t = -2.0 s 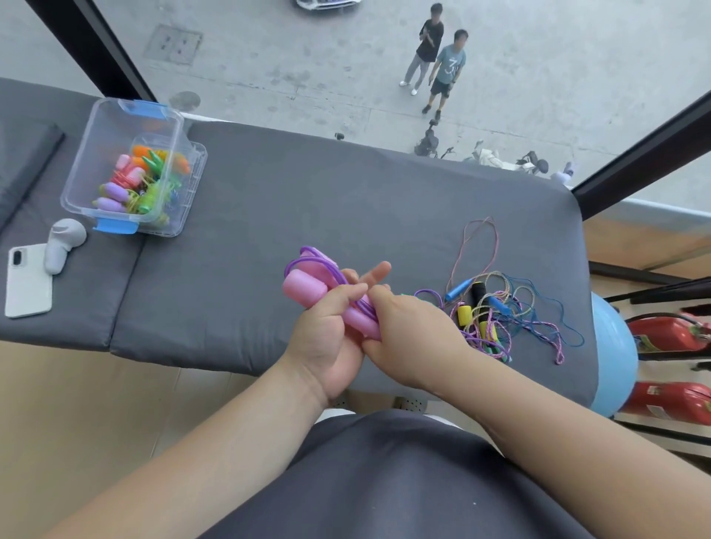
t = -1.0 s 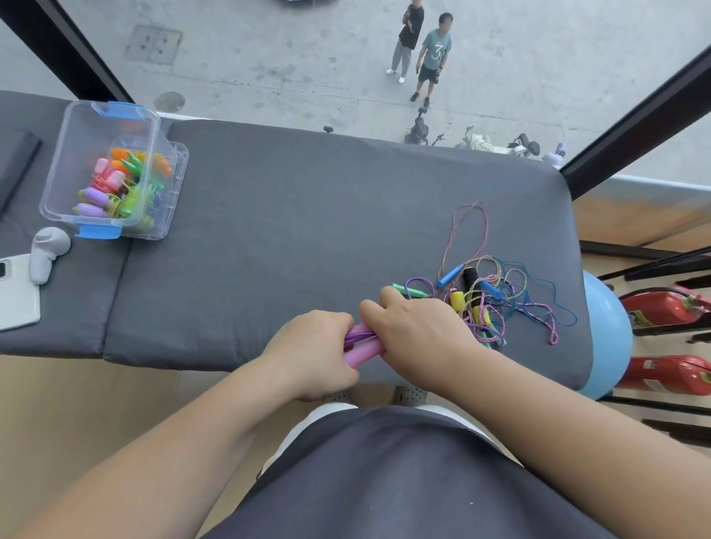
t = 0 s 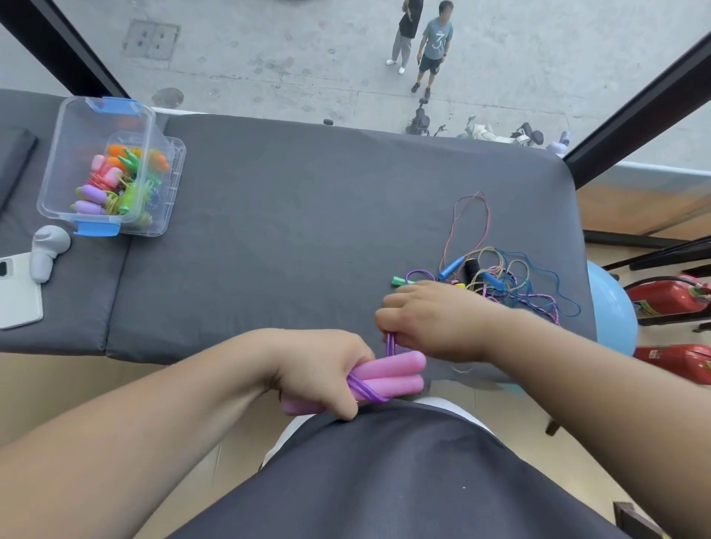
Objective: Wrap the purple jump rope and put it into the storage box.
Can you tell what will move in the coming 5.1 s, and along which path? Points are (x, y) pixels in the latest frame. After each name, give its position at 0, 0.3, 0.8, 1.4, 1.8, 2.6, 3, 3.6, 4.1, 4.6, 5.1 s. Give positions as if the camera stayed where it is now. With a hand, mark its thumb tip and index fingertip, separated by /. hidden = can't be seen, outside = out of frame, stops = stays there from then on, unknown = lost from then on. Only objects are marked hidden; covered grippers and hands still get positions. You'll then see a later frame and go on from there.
purple jump rope with pink handles: (367, 382) (347, 343) (354, 316) (343, 313) (352, 299) (360, 324) (363, 292) (374, 365) (369, 310) (371, 289) (390, 301)
left hand: (346, 404)/(350, 386) (321, 364)/(321, 353) (347, 362)/(348, 340) (322, 341)/(318, 325) (338, 336)/(334, 318) (317, 337)/(323, 337) (356, 326)/(350, 305) (341, 381)/(342, 367) (357, 342)/(352, 327) (370, 331)/(376, 298) (382, 336)/(393, 310)
right hand: (392, 331)/(401, 333) (380, 322)/(401, 325) (398, 327)/(414, 338) (376, 298)/(405, 306) (399, 297)/(411, 307) (378, 296)/(394, 297) (401, 299)/(422, 313) (388, 306)/(403, 304) (396, 328)/(402, 331) (419, 301)/(402, 283) (424, 309)/(398, 290)

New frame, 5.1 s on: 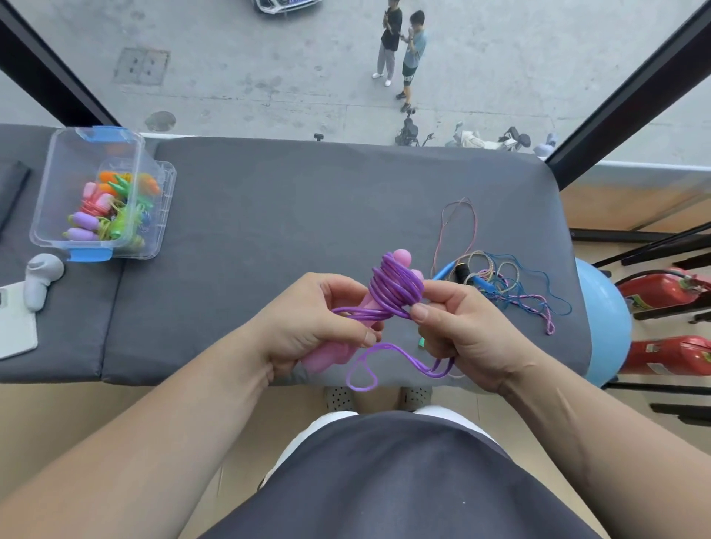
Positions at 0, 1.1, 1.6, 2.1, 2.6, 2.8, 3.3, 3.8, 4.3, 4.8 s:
purple jump rope with pink handles: (375, 307) (395, 361) (355, 289) (376, 276) (391, 369) (388, 370) (364, 286) (400, 313) (404, 344) (377, 284)
left hand: (369, 341)/(380, 315) (370, 387)/(364, 353) (364, 314)/(339, 295) (381, 303)/(366, 285) (360, 392)/(365, 361) (361, 383)/(365, 361) (365, 309)/(345, 293) (392, 349)/(385, 322) (383, 365)/(388, 349) (378, 306)/(341, 290)
right hand: (406, 312)/(384, 295) (398, 330)/(402, 328) (374, 285)/(368, 288) (401, 306)/(402, 314) (416, 350)/(409, 354) (387, 338)/(393, 334) (385, 299)/(374, 289) (412, 338)/(417, 340) (385, 309)/(397, 308) (404, 307)/(383, 294)

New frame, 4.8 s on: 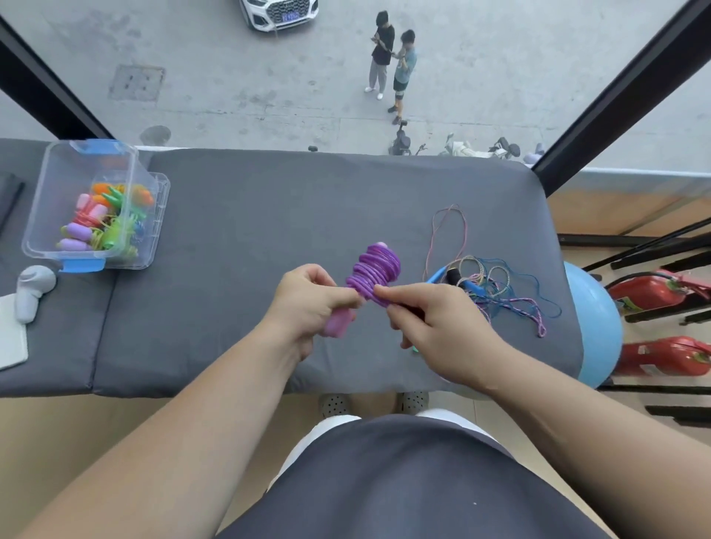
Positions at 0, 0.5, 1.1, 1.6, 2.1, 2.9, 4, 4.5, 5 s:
purple jump rope with pink handles: (364, 282) (397, 295) (414, 360) (385, 320) (382, 284) (336, 333) (340, 323) (338, 318) (342, 331)
left hand: (367, 304)/(330, 289) (387, 321)/(385, 298) (386, 368)/(404, 351) (365, 332)/(347, 290) (381, 272)/(343, 233) (355, 297)/(366, 302) (361, 317)/(376, 297) (358, 311)/(364, 291) (351, 252)/(369, 288)
right hand: (391, 304)/(370, 291) (408, 323)/(404, 321) (392, 322)/(391, 326) (372, 323)/(376, 312) (372, 309)/(396, 285) (369, 289)/(377, 288) (396, 264)/(398, 269) (369, 270)/(368, 271) (360, 290)/(363, 289)

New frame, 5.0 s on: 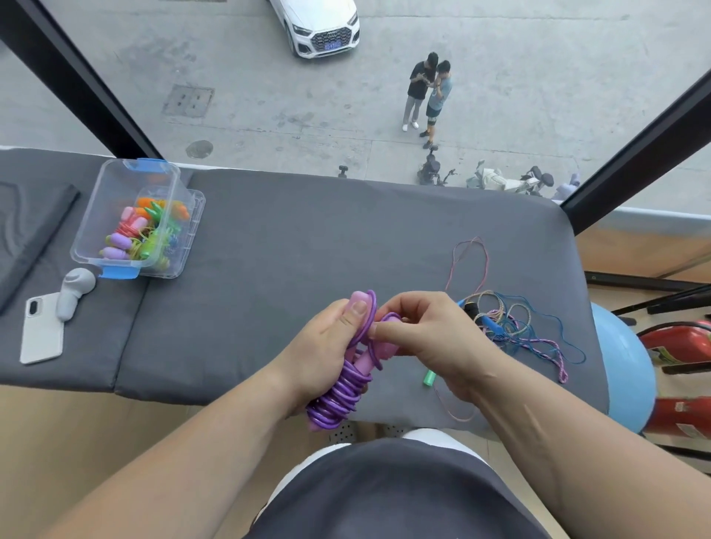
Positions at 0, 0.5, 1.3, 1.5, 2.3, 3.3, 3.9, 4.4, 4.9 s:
purple jump rope with pink handles: (350, 372) (414, 370) (296, 354) (189, 351) (13, 283) (117, 187) (131, 184) (122, 190) (122, 190)
left hand: (363, 295)/(379, 330) (414, 287)/(417, 324) (271, 301)/(299, 311) (170, 310)/(197, 310) (6, 277)/(19, 264) (84, 191)/(87, 190) (99, 227)/(86, 208) (80, 243)/(81, 230) (149, 324)/(156, 303)
right hand: (370, 332)/(374, 331) (402, 355)/(418, 335) (303, 333)/(303, 288) (196, 325)/(204, 286) (30, 260)/(20, 247) (134, 202)/(133, 187) (135, 218)/(137, 198) (132, 258)/(146, 235) (180, 358)/(214, 336)

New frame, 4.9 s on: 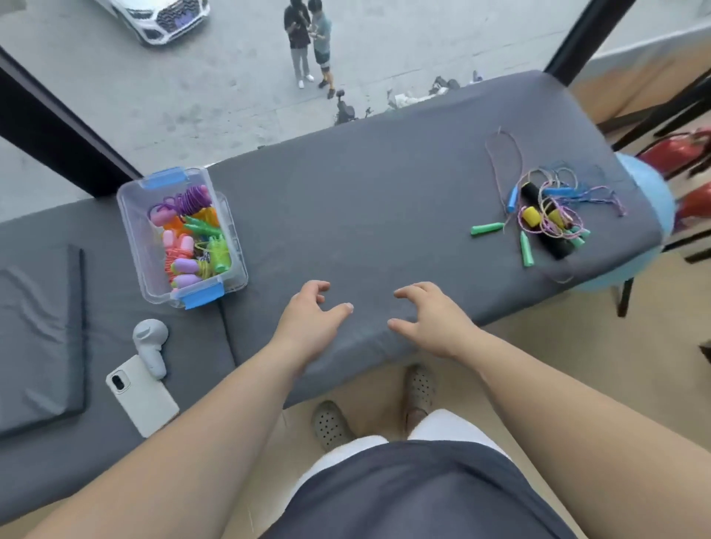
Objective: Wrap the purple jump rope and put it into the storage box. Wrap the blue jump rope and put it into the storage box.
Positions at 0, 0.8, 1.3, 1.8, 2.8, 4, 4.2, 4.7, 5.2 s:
jump rope with blue handles and tan cord: (538, 197) (538, 197) (538, 197) (550, 211) (606, 198) (633, 177) (654, 168) (599, 222) (591, 222)
left hand: (349, 299)/(330, 282) (612, 296)/(578, 281) (577, 244)/(546, 235) (560, 203)/(541, 196) (618, 177)/(615, 180) (669, 162)/(671, 180) outside (672, 110)/(691, 109) (643, 207)/(593, 171)
right hand: (389, 320)/(396, 293) (678, 314)/(665, 296) (639, 254)/(628, 244) (589, 203)/(585, 206) (676, 199)/(667, 198) outside outside (648, 209)/(638, 216) (671, 183)/(651, 199)

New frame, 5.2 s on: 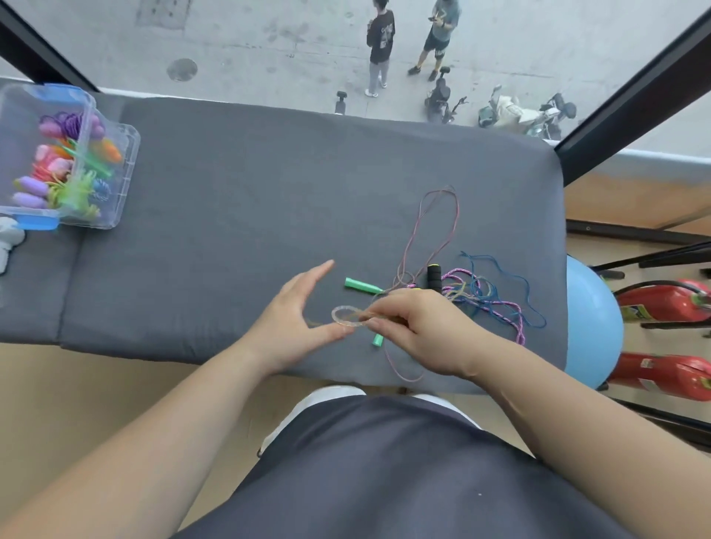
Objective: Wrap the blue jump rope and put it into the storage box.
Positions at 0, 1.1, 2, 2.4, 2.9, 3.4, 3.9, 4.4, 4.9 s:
jump rope with blue handles and tan cord: (351, 317) (262, 330) (276, 299) (276, 278) (287, 276) (339, 307) (345, 320) (341, 298) (344, 275)
left hand: (351, 328)/(337, 266) (304, 307)/(277, 317) (324, 286)/(293, 307) (292, 229)/(289, 258) (302, 239)/(310, 250) (354, 316)/(346, 295) (352, 341)/(334, 314) (358, 320)/(319, 296) (347, 288)/(322, 271)
right hand: (366, 318)/(364, 324) (403, 309)/(410, 303) (337, 294)/(338, 318) (311, 287)/(334, 314) (306, 312)/(310, 267) (359, 329)/(358, 316) (351, 343)/(351, 302) (381, 298)/(392, 315) (387, 288)/(382, 294)

